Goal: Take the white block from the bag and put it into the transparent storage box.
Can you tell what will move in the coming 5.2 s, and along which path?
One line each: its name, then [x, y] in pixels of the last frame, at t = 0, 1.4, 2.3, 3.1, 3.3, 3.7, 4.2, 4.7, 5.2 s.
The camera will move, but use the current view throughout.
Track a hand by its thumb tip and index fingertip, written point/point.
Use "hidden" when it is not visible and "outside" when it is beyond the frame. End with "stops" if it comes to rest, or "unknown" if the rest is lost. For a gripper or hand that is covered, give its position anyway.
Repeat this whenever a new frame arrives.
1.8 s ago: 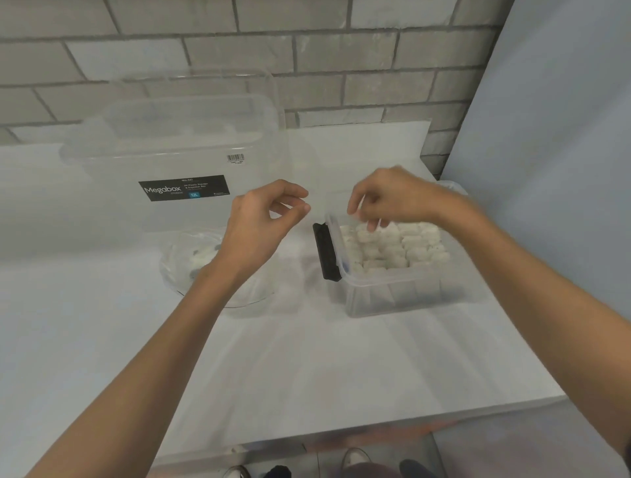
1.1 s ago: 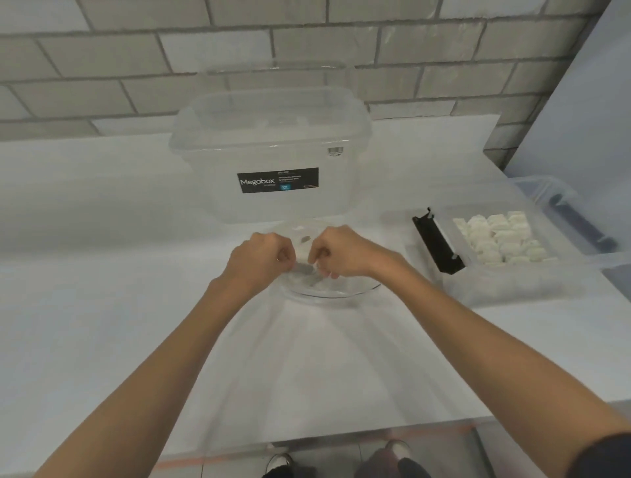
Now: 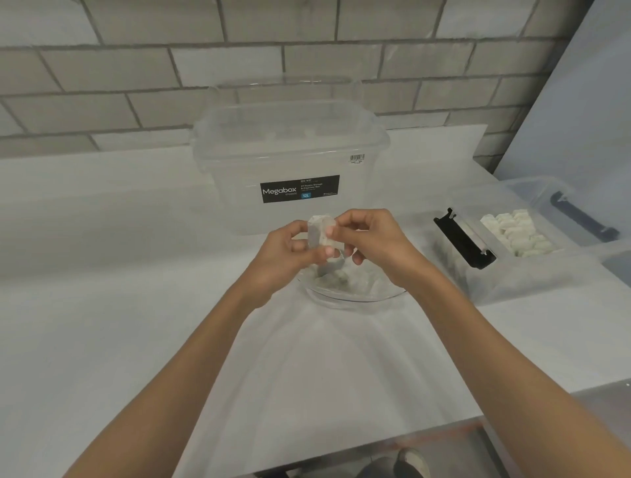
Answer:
white block sachet: [317, 233] [312, 236] hidden [489, 221] [481, 228] [481, 224] stops
white block sachet: [332, 246] [340, 241] [389, 200] [524, 213] [512, 222] [499, 226] [494, 223] stops
left hand: [335, 249]/[327, 232] [303, 237]/[310, 230] [378, 202]/[373, 201] [483, 199]/[485, 201] [475, 207]/[478, 210] [467, 200]/[474, 202] [464, 184]/[459, 188] [401, 194]/[388, 203] [340, 259]/[322, 246]
right hand: [326, 230]/[328, 234] [354, 245]/[353, 239] [389, 181]/[385, 182] [513, 201]/[502, 203] [501, 207]/[490, 210] [492, 209]/[484, 214] [489, 195]/[498, 193] [424, 169]/[421, 176] [361, 253]/[340, 242]

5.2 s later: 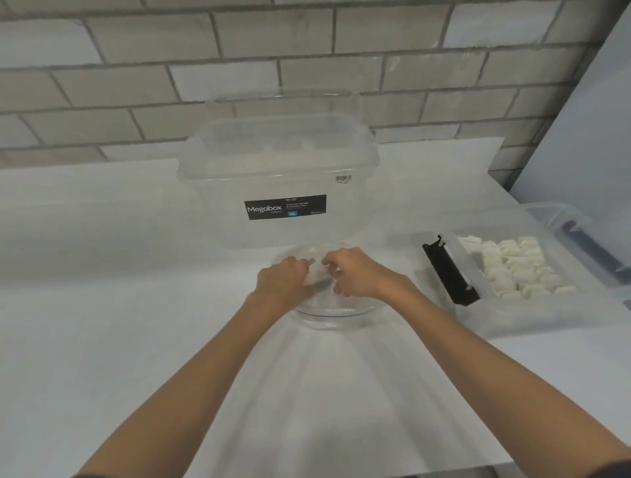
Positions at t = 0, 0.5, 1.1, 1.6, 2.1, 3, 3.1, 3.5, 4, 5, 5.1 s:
white block sachet: hidden [316, 255] [308, 253] [289, 259] [289, 265] [411, 240] [439, 235] [511, 227] [491, 250] stops
white block sachet: hidden hidden hidden [322, 267] [317, 276] [423, 214] [460, 210] [566, 218] [527, 249] [517, 248] [516, 246]
left hand: [322, 282]/[306, 266] [313, 267]/[311, 265] [305, 237]/[306, 234] [282, 241]/[284, 241] [273, 252]/[282, 256] [409, 220]/[408, 218] [445, 208]/[440, 207] [529, 204]/[527, 197] [486, 231]/[500, 238] [495, 227]/[485, 224] [498, 224]/[487, 219]
right hand: [343, 276]/[325, 263] [322, 264]/[321, 264] [341, 251]/[327, 247] [337, 265]/[341, 264] [328, 276]/[330, 275] [431, 197]/[422, 187] [472, 186]/[463, 184] [583, 191]/[569, 192] [547, 222]/[528, 226] [539, 226]/[525, 224] [536, 222]/[525, 219]

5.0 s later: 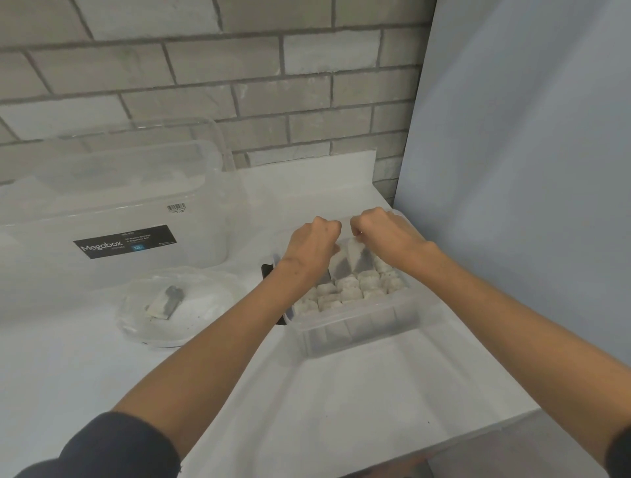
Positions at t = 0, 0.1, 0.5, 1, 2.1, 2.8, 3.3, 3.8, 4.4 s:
white block sachet: hidden hidden hidden hidden [166, 306] [156, 286] [183, 252] [353, 232] hidden
white block sachet: hidden hidden hidden hidden [127, 276] [114, 294] [146, 288] [237, 266] [283, 260]
left hand: [333, 239]/[326, 238] [334, 236]/[326, 232] [300, 209]/[298, 210] [144, 299]/[148, 306] [124, 275]/[124, 275] [122, 271]/[130, 268] [183, 257]/[179, 258] [274, 239]/[275, 237] [316, 228]/[318, 232]
right hand: [374, 234]/[365, 233] [370, 230]/[363, 228] [327, 206]/[321, 211] [169, 290]/[158, 300] [177, 299]/[184, 288] [152, 304]/[160, 296] [179, 238]/[183, 228] [360, 217]/[353, 219] [393, 227]/[385, 221]

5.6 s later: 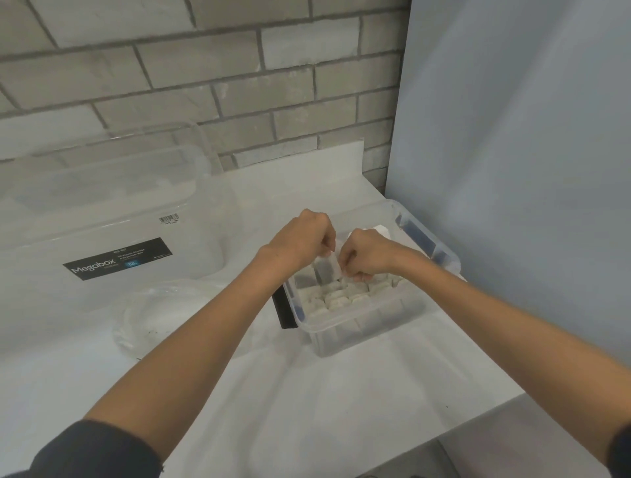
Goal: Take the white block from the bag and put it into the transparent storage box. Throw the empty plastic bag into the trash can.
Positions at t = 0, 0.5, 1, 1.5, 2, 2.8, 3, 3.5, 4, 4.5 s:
small transparent storage box with black latches: [363, 288] [363, 288] [363, 288] [343, 272] [310, 213] [292, 192] stops
clear plastic zip bag: [173, 317] [173, 317] [173, 317] [173, 317] [173, 317] [173, 317] [173, 317] [172, 326] [191, 385] outside
white block sachet: [335, 265] [331, 272] [327, 276] hidden hidden hidden hidden hidden hidden hidden
left hand: [322, 248]/[329, 247] [309, 245]/[324, 242] [347, 246]/[342, 250] [366, 289]/[365, 286] [313, 221]/[310, 230] [280, 198]/[282, 183] [255, 230]/[261, 219] [98, 321]/[112, 303] [187, 375]/[190, 311] [361, 451]/[354, 433]
right hand: [351, 271]/[345, 272] [352, 271]/[343, 272] [362, 262]/[358, 261] [388, 289]/[373, 279] [337, 221]/[323, 215] [329, 182]/[297, 172] [305, 191]/[287, 192] [209, 304]/[210, 276] [197, 359]/[179, 358] outside/[394, 425]

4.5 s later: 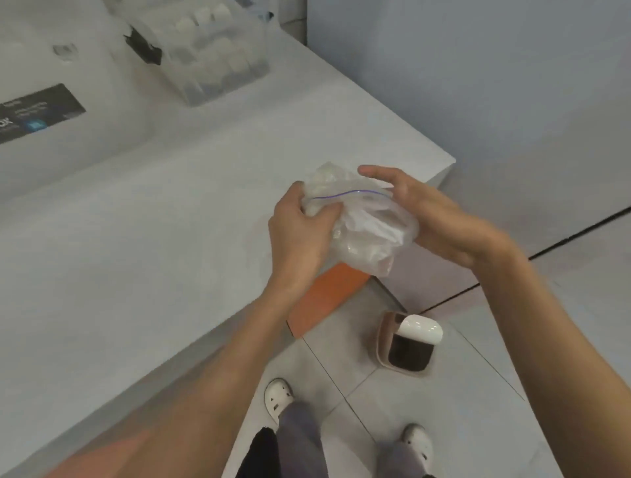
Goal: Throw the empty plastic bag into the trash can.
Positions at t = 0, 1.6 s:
clear plastic zip bag: [360, 219] [402, 349]
left hand: [335, 205]/[327, 201] [405, 363]/[402, 352]
right hand: [384, 192]/[357, 178] [408, 358]/[407, 353]

